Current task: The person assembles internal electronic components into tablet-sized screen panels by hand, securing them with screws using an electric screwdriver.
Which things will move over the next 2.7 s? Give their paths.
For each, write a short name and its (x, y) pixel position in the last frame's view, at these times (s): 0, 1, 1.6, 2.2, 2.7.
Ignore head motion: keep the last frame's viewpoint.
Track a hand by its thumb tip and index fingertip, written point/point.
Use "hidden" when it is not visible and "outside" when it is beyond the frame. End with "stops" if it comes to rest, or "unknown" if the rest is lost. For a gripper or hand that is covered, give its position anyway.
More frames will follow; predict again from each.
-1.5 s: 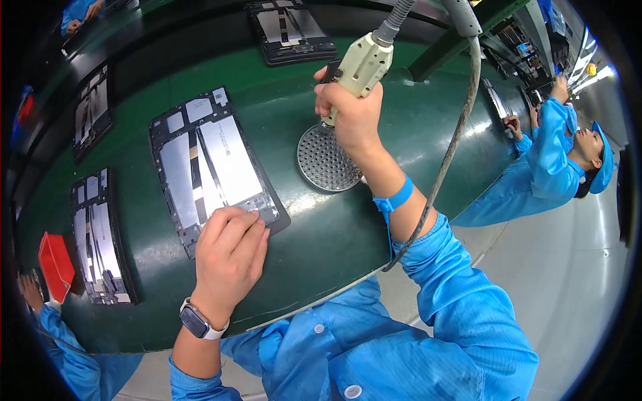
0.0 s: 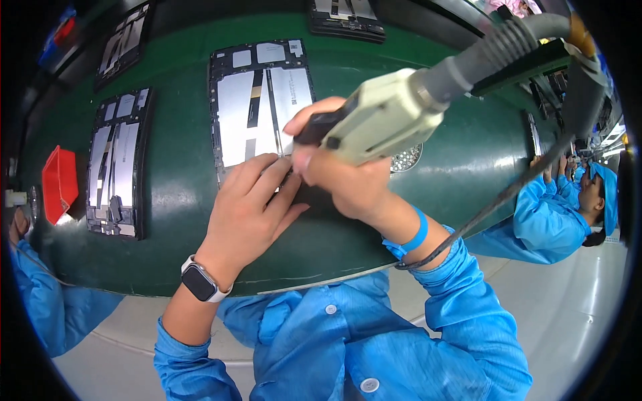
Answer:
cream electric screwdriver: (373, 120) (440, 76) stops
left hand: (292, 207)/(293, 179) (288, 198)/(281, 172) (284, 172)/(283, 168) (287, 181)/(284, 172) (285, 179)/(285, 174)
right hand: (301, 148)/(298, 116) (317, 198)/(303, 179) (319, 193)/(307, 179) (321, 201)/(306, 181) (318, 201)/(305, 182)

